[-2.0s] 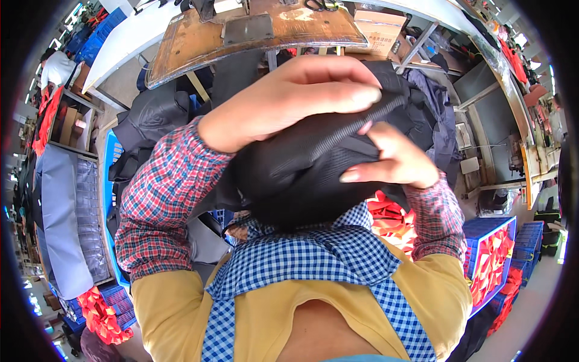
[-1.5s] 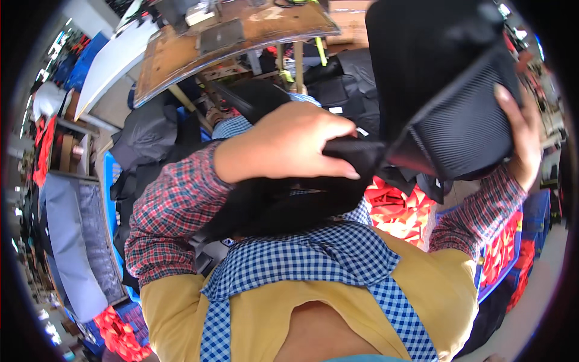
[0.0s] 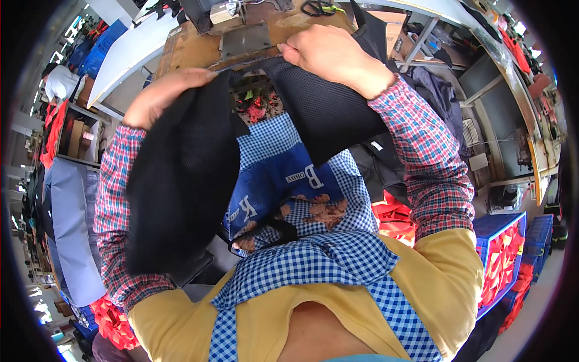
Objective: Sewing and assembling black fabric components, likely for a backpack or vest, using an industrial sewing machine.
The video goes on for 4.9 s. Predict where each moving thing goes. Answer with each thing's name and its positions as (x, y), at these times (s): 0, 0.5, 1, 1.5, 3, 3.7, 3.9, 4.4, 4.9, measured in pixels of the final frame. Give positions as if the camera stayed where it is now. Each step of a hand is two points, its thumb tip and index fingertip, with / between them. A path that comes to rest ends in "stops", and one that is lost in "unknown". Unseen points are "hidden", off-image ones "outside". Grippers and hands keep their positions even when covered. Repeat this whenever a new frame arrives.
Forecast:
black mesh fabric panel: (330, 109) (301, 63) (295, 48) (292, 46) hidden hidden hidden hidden hidden
black mesh fabric panel: (185, 176) (183, 113) (187, 109) (187, 104) (181, 114) (182, 105) (182, 101) (178, 106) (228, 129)
small black binding scrap: hidden hidden hidden hidden (242, 29) (241, 21) (243, 20) (267, 9) hidden
left hand: (196, 99)/(212, 81) (190, 46)/(203, 34) (197, 31)/(209, 24) (200, 26)/(207, 21) (211, 31)/(221, 33) (211, 28)/(220, 25) (209, 27)/(223, 16) (199, 30)/(207, 23) (240, 54)/(249, 52)
right hand: (282, 51)/(300, 53) (257, 19)/(270, 20) (256, 11)/(269, 12) (253, 7)/(266, 9) (246, 25)/(244, 32) (245, 19)/(245, 24) (246, 19)/(247, 22) (276, 9)/(278, 13) (269, 84)/(265, 68)

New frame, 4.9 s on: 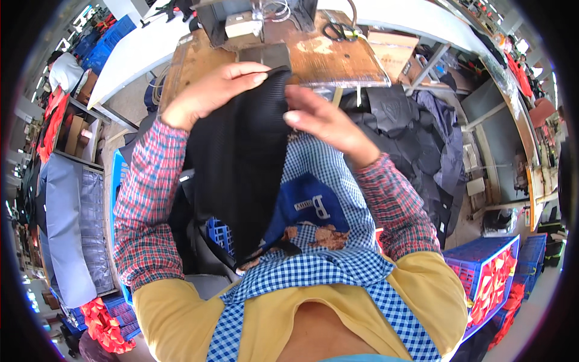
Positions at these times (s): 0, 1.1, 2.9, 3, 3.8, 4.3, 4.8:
black mesh fabric panel: (242, 158) (414, 154) (368, 209) (360, 182) (325, 88) (323, 79) (325, 76)
black mesh fabric panel: hidden hidden (267, 204) (249, 181) (226, 97) (227, 87) (228, 86)
left hand: (262, 79)/(270, 76) (339, 219)/(345, 198) (293, 169)/(278, 170) (266, 125)/(249, 133) (236, 43)/(226, 52) (234, 36)/(225, 44) (236, 32)/(225, 37)
right hand: (292, 118)/(286, 96) (418, 179)/(422, 160) (346, 163)/(354, 169) (338, 117)/(346, 119) (286, 35)/(290, 39) (286, 27)/(294, 32) (287, 23)/(296, 29)

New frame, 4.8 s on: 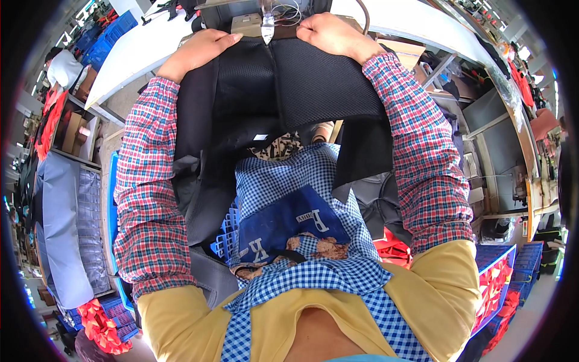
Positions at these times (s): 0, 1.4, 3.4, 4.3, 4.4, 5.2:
black mesh fabric panel: (231, 95) (260, 164) (368, 170) (331, 81) (333, 79) (330, 73)
black mesh fabric panel: hidden hidden (272, 191) (230, 102) (233, 101) (230, 91)
left hand: (241, 37)/(229, 42) (278, 137)/(267, 130) (275, 112)/(257, 122) (239, 43)/(227, 50) (241, 41)/(227, 48) (243, 33)/(230, 39)
right hand: (296, 30)/(304, 36) (324, 195)/(321, 136) (345, 117)/(343, 114) (297, 37)/(304, 45) (296, 32)/(306, 42) (299, 26)/(311, 38)

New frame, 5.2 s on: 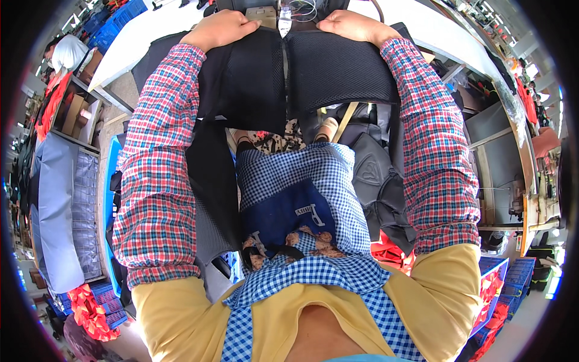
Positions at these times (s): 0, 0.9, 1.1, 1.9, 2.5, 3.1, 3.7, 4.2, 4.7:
black mesh fabric panel: (240, 81) (240, 79) (240, 79) (242, 76) (242, 78) (282, 204) (466, 243) (366, 226) (395, 222)
left hand: (259, 24)/(244, 29) (259, 22)/(239, 30) (258, 23)/(239, 29) (251, 22)/(235, 28) (251, 27)/(234, 32) (289, 175)/(255, 169) (335, 254)/(362, 227) (374, 198)/(383, 181) (344, 181)/(361, 165)
right hand: (316, 23)/(325, 36) (319, 22)/(324, 33) (317, 24)/(326, 34) (334, 25)/(340, 31) (327, 26)/(334, 32) (326, 238)/(317, 189) (514, 220)/(516, 193) (398, 215)/(403, 189) (446, 177)/(434, 177)

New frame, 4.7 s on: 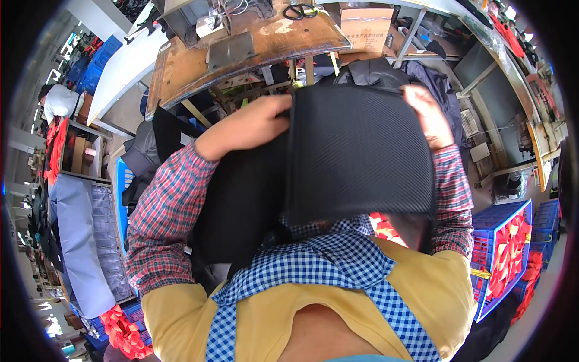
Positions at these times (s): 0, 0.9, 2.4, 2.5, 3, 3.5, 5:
black mesh fabric panel: (360, 154) (307, 171) (295, 90) (294, 82) (283, 58) (281, 50) (398, 52)
black mesh fabric panel: hidden hidden (181, 144) (181, 136) (191, 116) (196, 111) (181, 137)
left hand: (291, 124)/(306, 107) (336, 143)/(332, 124) (209, 97)/(216, 78) (205, 90)/(214, 72) (202, 64)/(212, 52) (202, 56)/(209, 43) (179, 94)/(184, 82)
right hand: (402, 94)/(391, 101) (369, 137)/(365, 103) (247, 52)/(267, 53) (245, 46)/(264, 47) (238, 25)/(255, 28) (238, 17)/(249, 19) outside

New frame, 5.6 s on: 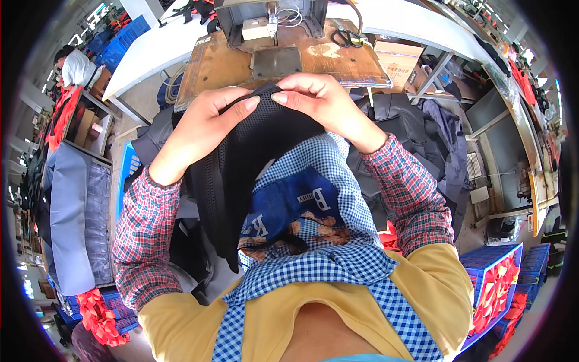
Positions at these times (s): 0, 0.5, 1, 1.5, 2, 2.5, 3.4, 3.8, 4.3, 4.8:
black mesh fabric panel: (240, 154) (366, 172) (401, 243) (384, 207) (343, 127) (333, 77) (333, 68) (348, 64) (332, 72) (332, 69)
black mesh fabric panel: hidden hidden (286, 221) (264, 208) (233, 141) (244, 113) (243, 101) (224, 114) (233, 125) (233, 126)
left hand: (254, 106)/(257, 106) (282, 170)/(273, 170) (335, 210)/(312, 218) (268, 190)/(291, 167) (244, 80)/(251, 76) (255, 45)/(258, 50) (252, 35)/(255, 41) (226, 41)/(229, 41) (226, 57)/(231, 59) (226, 57)/(234, 59)
right hand: (279, 99)/(271, 94) (426, 76)/(417, 74) (377, 208)/(375, 172) (359, 161)/(370, 140) (325, 71)/(332, 70) (309, 42)/(316, 45) (310, 30)/(326, 37) (339, 21)/(345, 30) (315, 28)/(327, 33) (317, 24)/(325, 29)

